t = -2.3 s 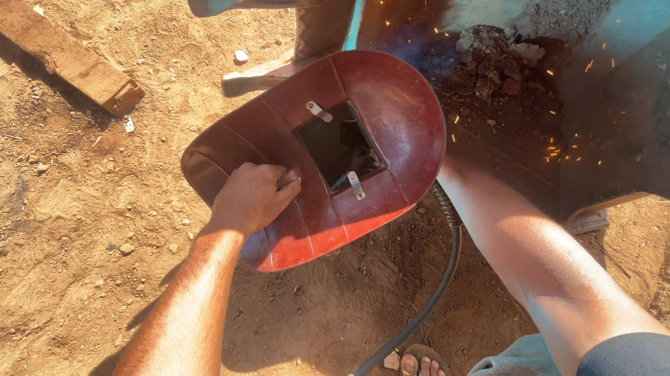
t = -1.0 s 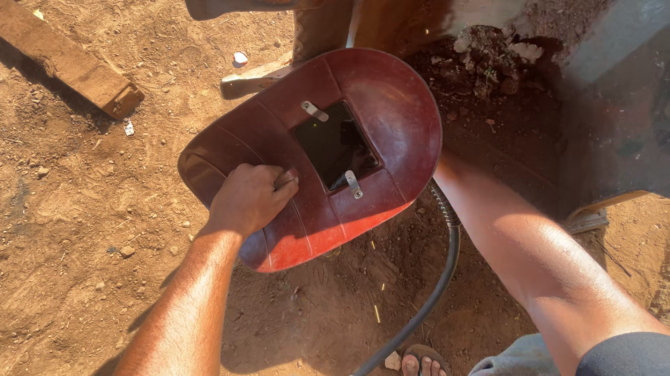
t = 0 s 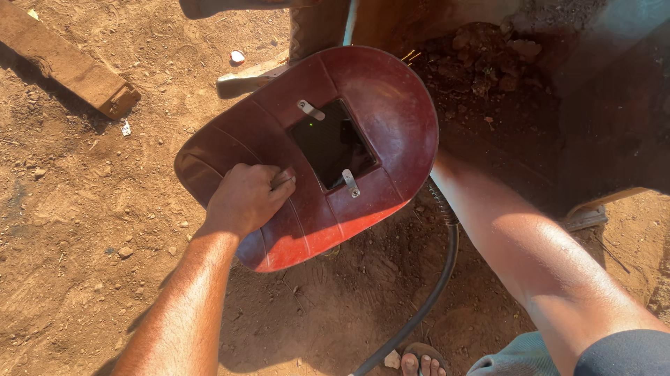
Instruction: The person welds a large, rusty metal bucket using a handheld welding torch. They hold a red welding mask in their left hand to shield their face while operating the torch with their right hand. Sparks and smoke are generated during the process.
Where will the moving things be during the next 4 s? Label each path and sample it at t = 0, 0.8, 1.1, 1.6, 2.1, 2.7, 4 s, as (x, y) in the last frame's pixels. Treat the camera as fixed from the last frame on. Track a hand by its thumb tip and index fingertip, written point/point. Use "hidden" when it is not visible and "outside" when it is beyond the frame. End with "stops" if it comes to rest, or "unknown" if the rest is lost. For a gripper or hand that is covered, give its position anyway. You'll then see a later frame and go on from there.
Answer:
red welding mask: (308, 158) (306, 160) (307, 158) (306, 162) (307, 162) (204, 103) (187, 106)
left hand: (295, 178)/(280, 191) (294, 178)/(281, 188) (294, 178)/(281, 188) (293, 179)/(281, 188) (295, 179)/(281, 189) (219, 135)/(214, 153) (200, 121)/(221, 161)

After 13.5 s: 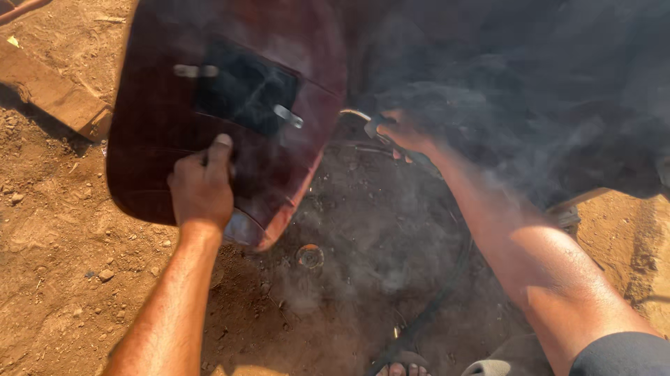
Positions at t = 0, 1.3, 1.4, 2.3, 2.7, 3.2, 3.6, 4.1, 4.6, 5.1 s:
red welding mask: (228, 117) (192, 132) (199, 133) (221, 136) (234, 138) (322, 165) (311, 163) stops
welding torch with black cable: hidden (400, 142) (398, 140) (400, 142) (393, 148) (456, 212) stops
left hand: (222, 136)/(229, 176) (196, 142)/(209, 189) (201, 143)/(215, 186) (220, 148)/(230, 184) (232, 155)/(238, 188) (310, 175)/(302, 195) (303, 174)/(295, 200) (305, 175)/(296, 202) (303, 175)/(294, 208) (304, 173)/(296, 201)

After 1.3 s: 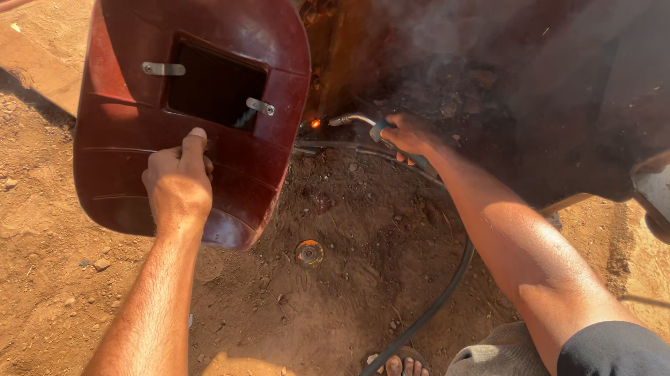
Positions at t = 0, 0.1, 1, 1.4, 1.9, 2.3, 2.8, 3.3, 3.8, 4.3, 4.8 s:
red welding mask: (194, 120) (200, 121) (221, 125) (234, 128) (318, 156) (308, 154) stops
welding torch with black cable: (393, 139) (391, 137) (393, 140) (386, 145) (445, 207) stops
left hand: (197, 130)/(209, 176) (202, 131)/(214, 174) (220, 137)/(229, 173) (232, 143)/(236, 178) (307, 165)/(298, 186) (300, 164)/(291, 190) stops

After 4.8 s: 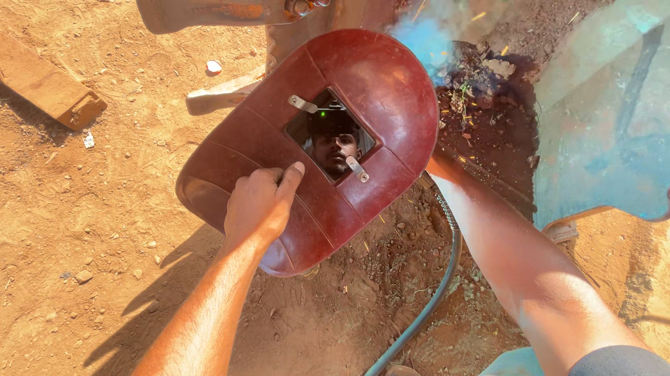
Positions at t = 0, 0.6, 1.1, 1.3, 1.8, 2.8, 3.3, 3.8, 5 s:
red welding mask: (309, 151) (308, 151) (307, 150) (307, 150) (307, 150) (211, 106) (215, 112) (222, 112) (314, 148)
welding torch with black cable: (444, 206) (444, 205) (444, 206) (443, 206) (443, 207) (396, 139) (390, 140) (390, 141) (440, 209)
left hand: (299, 164)/(288, 198) (298, 164)/(287, 199) (297, 164)/(288, 197) (297, 164)/(287, 200) (297, 164)/(286, 199) (220, 130)/(232, 169) (219, 136)/(233, 158) (225, 138)/(237, 162) (302, 164)/(288, 197)

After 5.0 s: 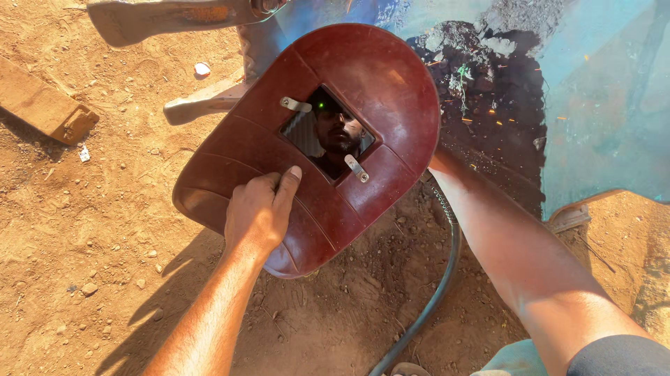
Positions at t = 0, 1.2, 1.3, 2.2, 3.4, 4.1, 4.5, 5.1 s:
red welding mask: (308, 149) (307, 150) (309, 150) (204, 114) (151, 113) (143, 117) (129, 127) (227, 132)
welding torch with black cable: (444, 203) (444, 202) (444, 202) (396, 133) (395, 134) (391, 134) stops
left hand: (296, 167)/(285, 200) (295, 167)/(285, 201) (296, 168)/(285, 204) (213, 139)/(229, 175) (174, 133)/(200, 156) (161, 131)/(191, 153) (148, 133)/(179, 163) (219, 147)/(229, 178)
right hand: (375, 124)/(372, 123) (375, 122)/(373, 123) (376, 122)/(373, 123) (388, 121)/(385, 122) (387, 124)/(384, 121) (383, 126)/(378, 122) (380, 123)/(375, 121) (377, 125)/(377, 122)

